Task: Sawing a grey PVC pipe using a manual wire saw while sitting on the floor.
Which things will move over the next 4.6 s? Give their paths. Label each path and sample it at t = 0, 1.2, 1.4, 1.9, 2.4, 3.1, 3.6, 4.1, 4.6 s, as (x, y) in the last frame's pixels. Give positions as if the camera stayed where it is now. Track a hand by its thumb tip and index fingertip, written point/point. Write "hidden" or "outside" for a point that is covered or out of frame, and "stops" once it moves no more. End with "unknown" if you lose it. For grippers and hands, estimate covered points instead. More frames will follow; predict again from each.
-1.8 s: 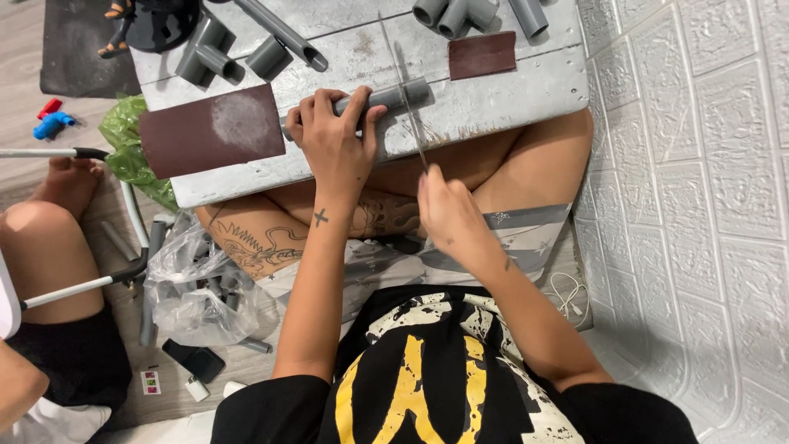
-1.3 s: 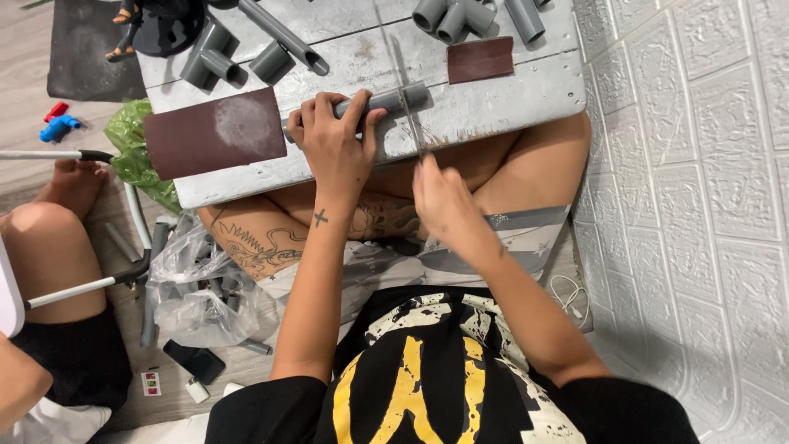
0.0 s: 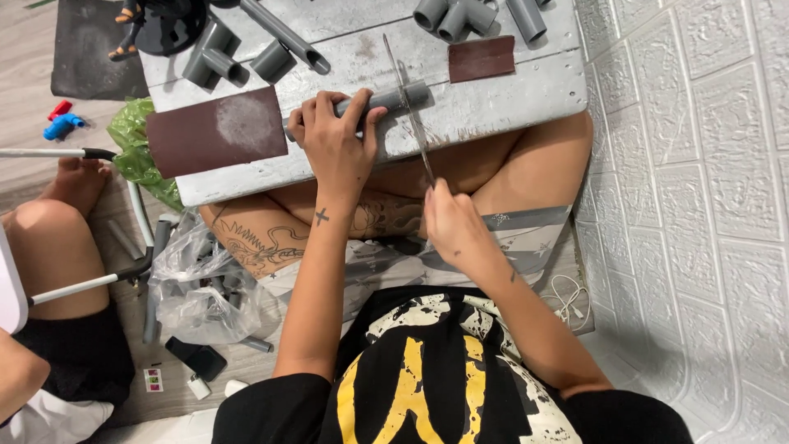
thin metal saw blade: (409, 113) (398, 68) (390, 63) (392, 66) (396, 86) (404, 112) (409, 119) (416, 139) (412, 130)
left hand: (381, 107)/(368, 95) (384, 110)/(369, 96) (379, 105)/(352, 89) (379, 111)/(361, 96) (389, 122)/(368, 91) (385, 116)/(377, 97) stops
right hand: (430, 197)/(433, 195) (421, 156)/(425, 164) (416, 150)/(425, 164) (414, 160)/(422, 169) (422, 173)/(431, 184) (430, 192)/(434, 198) (436, 200)/(443, 197) (442, 222)/(449, 220) (434, 211)/(442, 213)

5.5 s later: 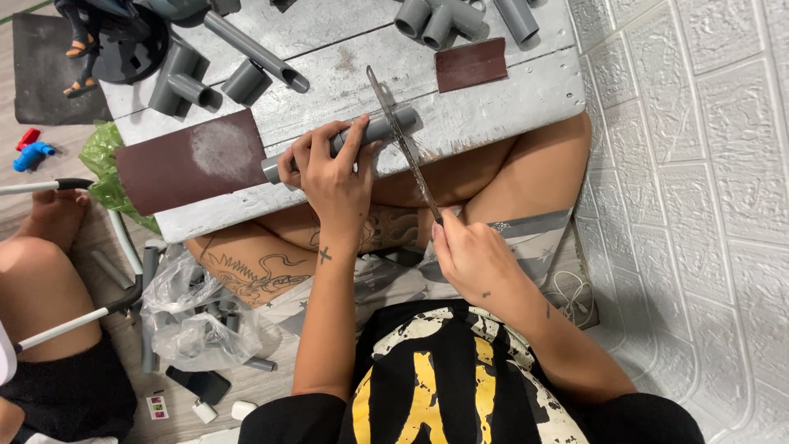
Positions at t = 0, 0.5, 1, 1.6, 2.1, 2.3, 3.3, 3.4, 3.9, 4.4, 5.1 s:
grey PVC pipe: (340, 143) (340, 142) (341, 143) (339, 140) (341, 146) (343, 151) (338, 139) (334, 137) (333, 122) (333, 117) (335, 114)
thin metal saw blade: (404, 147) (403, 149) (406, 148) (410, 159) (396, 129) (394, 118) (401, 126) (408, 118) (396, 129) stops
left hand: (373, 134)/(363, 117) (373, 134)/(363, 116) (373, 134)/(362, 118) (372, 133)/(361, 116) (374, 139)/(365, 120) (375, 140)/(366, 120) (374, 130)/(359, 112) (372, 127)/(355, 111) (370, 115)/(351, 99) (366, 108)/(354, 96) (366, 107)/(356, 103)
right hand: (435, 231)/(445, 245) (438, 233)/(447, 243) (436, 231)/(446, 245) (444, 242)/(447, 230) (431, 207)/(448, 233) (421, 191)/(436, 216) (435, 205)/(435, 209) (436, 204)/(436, 197) (424, 210)/(428, 195) (417, 208)/(423, 194) (420, 202)/(430, 218)

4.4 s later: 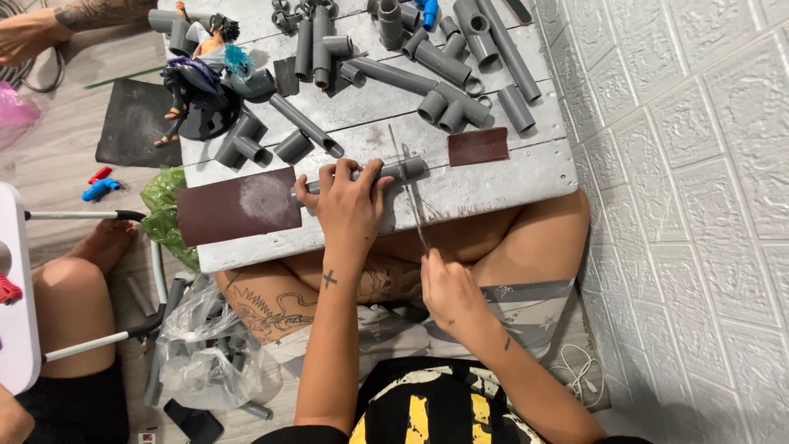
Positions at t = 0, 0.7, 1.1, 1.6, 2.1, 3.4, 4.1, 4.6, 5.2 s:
right hand: (424, 264)/(431, 253) (427, 259)/(435, 274) (427, 257)/(435, 274) (425, 257)/(436, 273) (429, 257)/(435, 250) (427, 262)/(434, 253) (420, 251)/(428, 241) (422, 259)/(429, 250) (418, 248)/(426, 246)

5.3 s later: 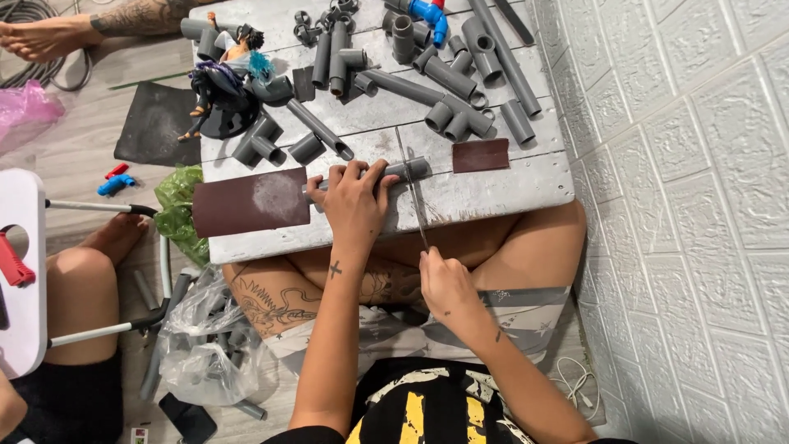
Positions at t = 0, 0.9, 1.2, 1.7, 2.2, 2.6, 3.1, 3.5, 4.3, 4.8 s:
thin metal saw blade: (413, 191) (405, 170) (413, 191) (404, 167) (402, 152) (405, 161) (402, 156) (409, 176) (410, 178) (401, 155)
left hand: (391, 175)/(385, 164) (390, 174)/(385, 164) (391, 173)/(384, 163) (393, 175)/(385, 166) (394, 175)/(385, 165) (393, 176)/(385, 166) (395, 178)/(386, 167) (394, 177)/(386, 167) (394, 179)/(387, 168) (395, 191)/(388, 177)
right hand: (425, 256)/(430, 257) (420, 234)/(424, 252) (422, 255)/(428, 273) (418, 234)/(428, 251) (416, 216)/(424, 237) (419, 232)/(432, 246) (420, 221)/(428, 244) (425, 245)/(433, 262) (430, 243)/(434, 268) (421, 221)/(425, 243)

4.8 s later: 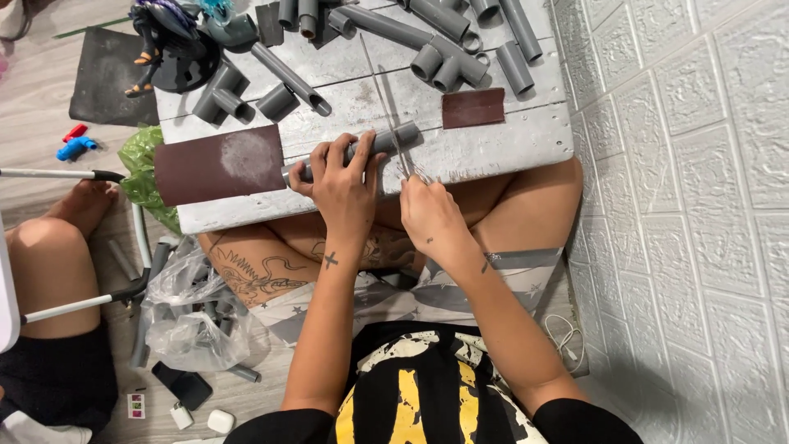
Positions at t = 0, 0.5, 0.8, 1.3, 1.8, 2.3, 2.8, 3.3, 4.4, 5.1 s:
grey PVC pipe: (351, 154) (351, 151) (348, 149) (351, 149) (346, 137) (347, 128) stops
thin metal saw blade: (385, 109) (386, 109) (408, 120) (396, 138) (405, 125) (398, 139) (398, 129) (394, 124) (392, 110) (389, 104)
left hand: (378, 150)/(370, 134) (381, 144)/(371, 130) (380, 143)/(372, 130) (381, 144)/(374, 131) (378, 127)/(370, 122) (375, 118)/(370, 104) (376, 129)/(366, 112) (375, 123)/(366, 106) (370, 116)/(366, 103) (371, 117)/(366, 104)
right hand: (408, 183)/(413, 207) (410, 185)/(414, 197) (413, 196)/(419, 201) (410, 214)/(418, 207) (415, 208)/(422, 202) (414, 214)/(420, 209) (415, 206)/(427, 205) (410, 203)/(419, 199) (427, 197)/(419, 199) (421, 181)/(417, 185)

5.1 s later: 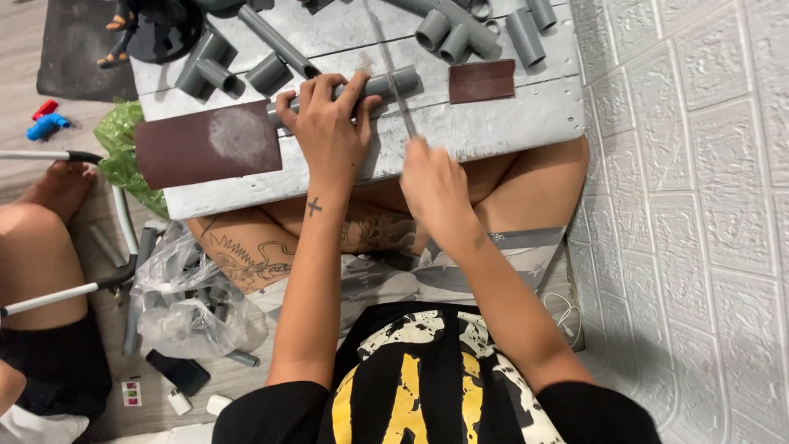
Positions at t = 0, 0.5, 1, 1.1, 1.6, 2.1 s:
thin metal saw blade: (391, 76) (386, 60) (392, 88) (397, 97) (387, 75) (399, 119)
right hand: (424, 160)/(419, 165) (427, 150)/(415, 155) (416, 160)/(425, 177) (423, 169)/(437, 186) (425, 152)/(421, 162) (421, 193)/(429, 206)

